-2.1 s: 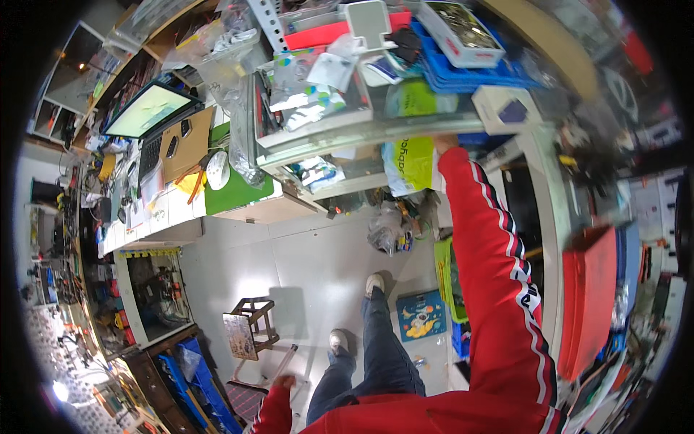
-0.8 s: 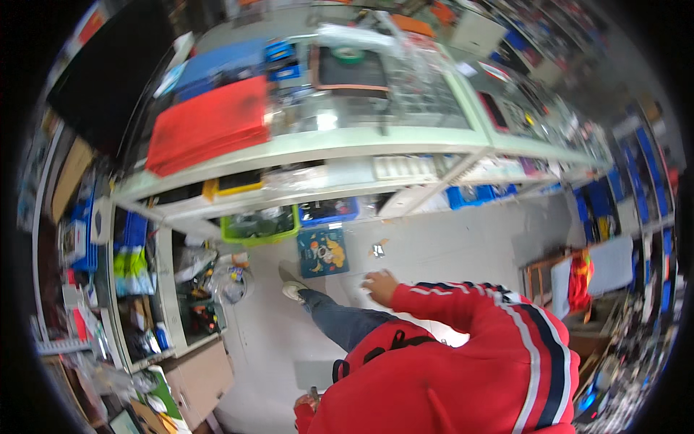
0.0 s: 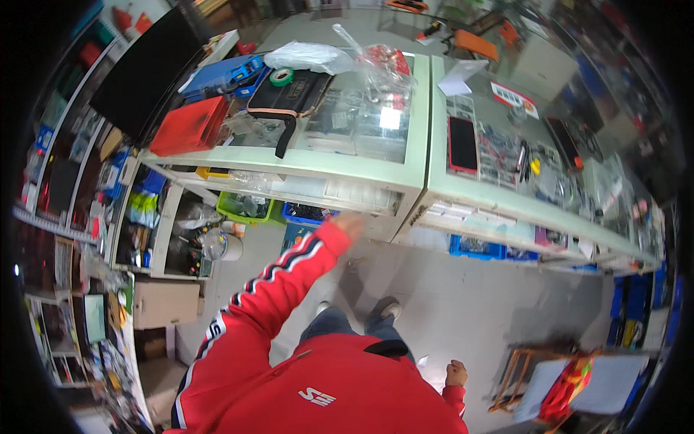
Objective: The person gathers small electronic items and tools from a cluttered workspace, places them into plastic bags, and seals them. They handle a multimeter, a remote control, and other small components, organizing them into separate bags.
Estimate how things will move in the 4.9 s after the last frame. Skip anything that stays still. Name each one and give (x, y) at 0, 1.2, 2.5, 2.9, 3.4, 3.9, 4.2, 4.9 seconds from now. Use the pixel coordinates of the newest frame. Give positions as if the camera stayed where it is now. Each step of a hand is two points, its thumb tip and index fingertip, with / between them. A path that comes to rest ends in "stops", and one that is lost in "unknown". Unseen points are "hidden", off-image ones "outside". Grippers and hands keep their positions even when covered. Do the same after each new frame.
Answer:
green tape roll: (282, 76) (282, 76) (280, 80) (366, 43) (593, 366) outside outside outside
left hand: (359, 228)/(358, 221) (334, 89)/(328, 70) (282, 91)/(270, 85) (363, 51)/(367, 57) (593, 358)/(586, 366) outside outside outside
right hand: (448, 364)/(451, 360) (550, 215)/(551, 210) (529, 206)/(530, 199) (534, 217)/(538, 208) (579, 380)/(586, 374) outside outside outside

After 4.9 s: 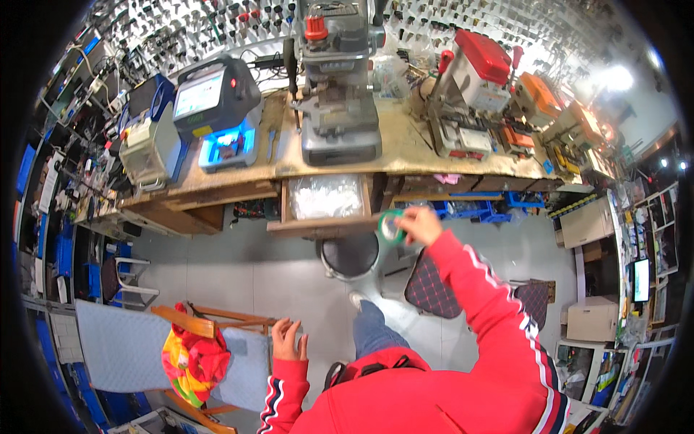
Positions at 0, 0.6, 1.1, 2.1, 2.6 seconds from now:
green tape roll: (393, 228) (331, 150) (286, 161) (299, 200) (200, 52)
wooden drawer: (325, 204) (325, 204) (315, 216) hidden hidden
left hand: (305, 336)/(300, 322) (303, 332)/(296, 325) (332, 256)/(336, 259) (294, 241)/(296, 242) (209, 302)/(211, 306)
right hand: (396, 218)/(400, 222) (341, 142)/(340, 147) (300, 164)/(297, 165) (312, 206)/(313, 200) (192, 46)/(200, 44)

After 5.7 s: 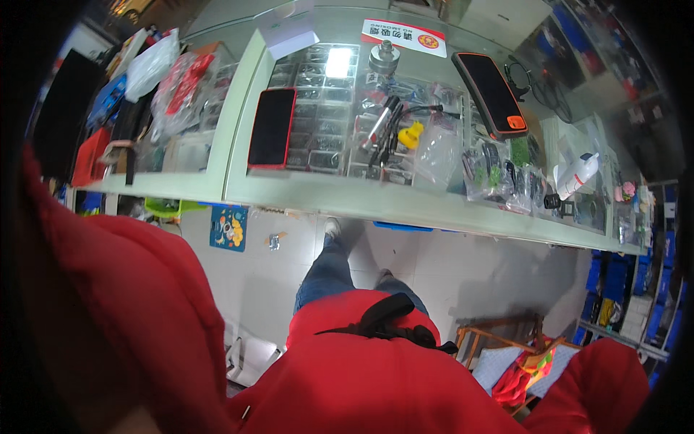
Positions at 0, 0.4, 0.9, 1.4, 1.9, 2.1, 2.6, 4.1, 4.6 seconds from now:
bunch of black marker pens: (381, 123) (381, 123) (384, 119) (291, 100) (350, 135) (374, 132) (369, 109) (158, 371) (110, 357)
thick black adapter cable: (408, 111) (408, 111) (408, 115) (423, 106) (546, 175) (563, 200) (524, 199) (128, 325) (98, 293)
thin black adapter cable: (388, 136) (388, 136) (390, 143) (413, 107) (560, 185) (574, 234) (482, 218) (144, 322) (105, 292)
right hand: (664, 300)/(677, 267) (437, 177)/(437, 154) (421, 126)/(415, 111) (437, 112)/(430, 97) (565, 210)/(549, 201) (575, 236)/(561, 235) (505, 237)/(494, 222) (131, 318)/(137, 320) (101, 291)/(104, 293)

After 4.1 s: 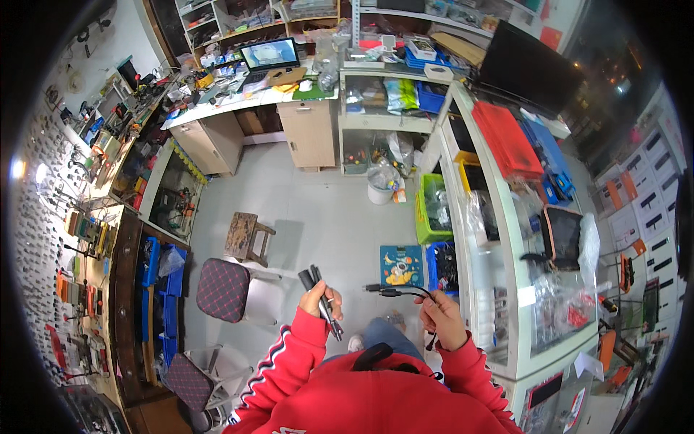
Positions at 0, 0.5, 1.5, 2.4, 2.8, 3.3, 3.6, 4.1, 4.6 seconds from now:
bunch of black marker pens: (321, 301) (271, 134) (350, 23) hidden hidden hidden hidden hidden hidden
thick black adapter cable: (412, 289) (372, 142) (355, 74) (279, 31) (250, 41) (234, 34) (228, 32) (245, 31) (252, 26)
thin black adapter cable: (432, 331) (383, 170) hidden (291, 43) (258, 59) (233, 51) (226, 48) (242, 49) (248, 43)
red and black handheld tester: hidden hidden hidden hidden hidden (211, 39) (202, 36) (236, 48) (242, 41)
left hand: (318, 279)/(327, 294) (256, 124)/(265, 131) (358, 26)/(359, 26) (278, 26)/(285, 27) (244, 40)/(250, 44) (216, 36)/(208, 39) (203, 41)/(198, 39) (230, 55)/(234, 47) (239, 47)/(242, 36)
right hand: (426, 300)/(418, 302) (381, 156)/(375, 159) (362, 87)/(359, 91) (286, 39)/(281, 42) (255, 43)/(253, 48) (236, 37)/(234, 41) (230, 36)/(228, 39) (247, 34)/(245, 37) (255, 27)/(253, 31)

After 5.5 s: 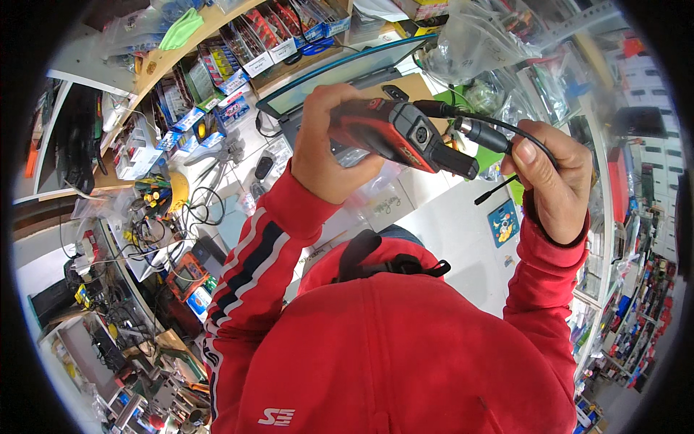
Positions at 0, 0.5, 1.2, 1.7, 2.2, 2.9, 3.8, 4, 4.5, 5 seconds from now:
thick black adapter cable: (504, 126) (479, 137) (492, 168) (503, 172) (495, 173) (197, 28) (68, 88) (75, 80) (109, 46) (99, 64)
thin black adapter cable: (505, 183) (472, 215) (483, 227) (496, 218) (487, 226) hidden (396, 113) (398, 117) (398, 122) (398, 125)
red and black handheld tester: (390, 132) (396, 127) (404, 141) (409, 144) (400, 149) (254, 141) (140, 157) (140, 151) (157, 151) (156, 152)
left hand: (374, 155)/(353, 94) (391, 144)/(378, 96) (397, 129)/(423, 93) (391, 127)/(427, 102) (383, 140)/(419, 105) (258, 150)/(265, 124) (148, 168)/(143, 145) (151, 161)/(142, 137) (172, 159)/(154, 152) (167, 161)/(155, 150)
right hand: (519, 143)/(507, 161) (513, 153)/(495, 182) (503, 178)/(487, 201) (492, 192)/(491, 199) (479, 186)/(477, 196) (494, 96)/(470, 111) (415, 111)/(402, 130) (417, 116)/(403, 134) (415, 121)/(402, 139) (415, 125)/(402, 145)

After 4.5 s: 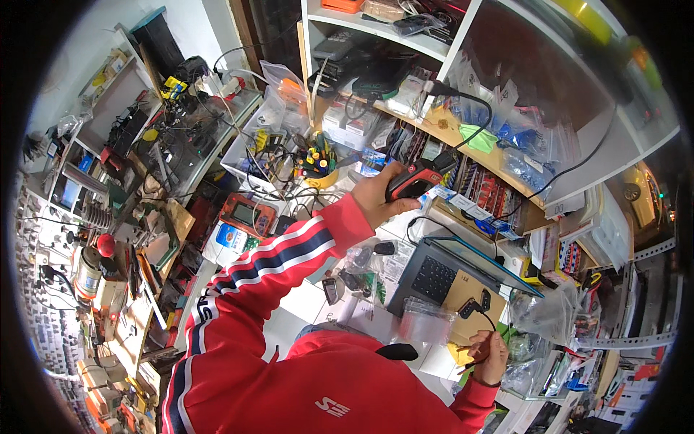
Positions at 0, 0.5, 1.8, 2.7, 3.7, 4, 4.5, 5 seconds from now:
thick black adapter cable: (486, 106) (466, 95) hidden hidden hidden hidden hidden hidden
thin black adapter cable: (491, 325) (488, 326) (492, 337) (409, 40) hidden hidden hidden hidden
red and black handheld tester: (412, 184) (410, 182) (406, 85) (416, 82) stops
small bag with dark remote key: (415, 23) (415, 23) (415, 23) (415, 23) (422, 25) (419, 23) (406, 10) outside
left hand: (418, 208)/(403, 177) (414, 202)/(403, 175) (411, 58)/(402, 57) (405, 74)/(402, 61) (420, 41)/(402, 21) (418, 45)/(396, 25) (407, 29)/(379, 13) (370, 0)/outside
right hand: (499, 333)/(482, 334) (496, 335)/(477, 336) (497, 349)/(478, 353) (497, 266)/(497, 248) (458, 325)/(458, 317) (456, 322)/(457, 316) (452, 322)/(453, 315) (445, 318)/(448, 312)

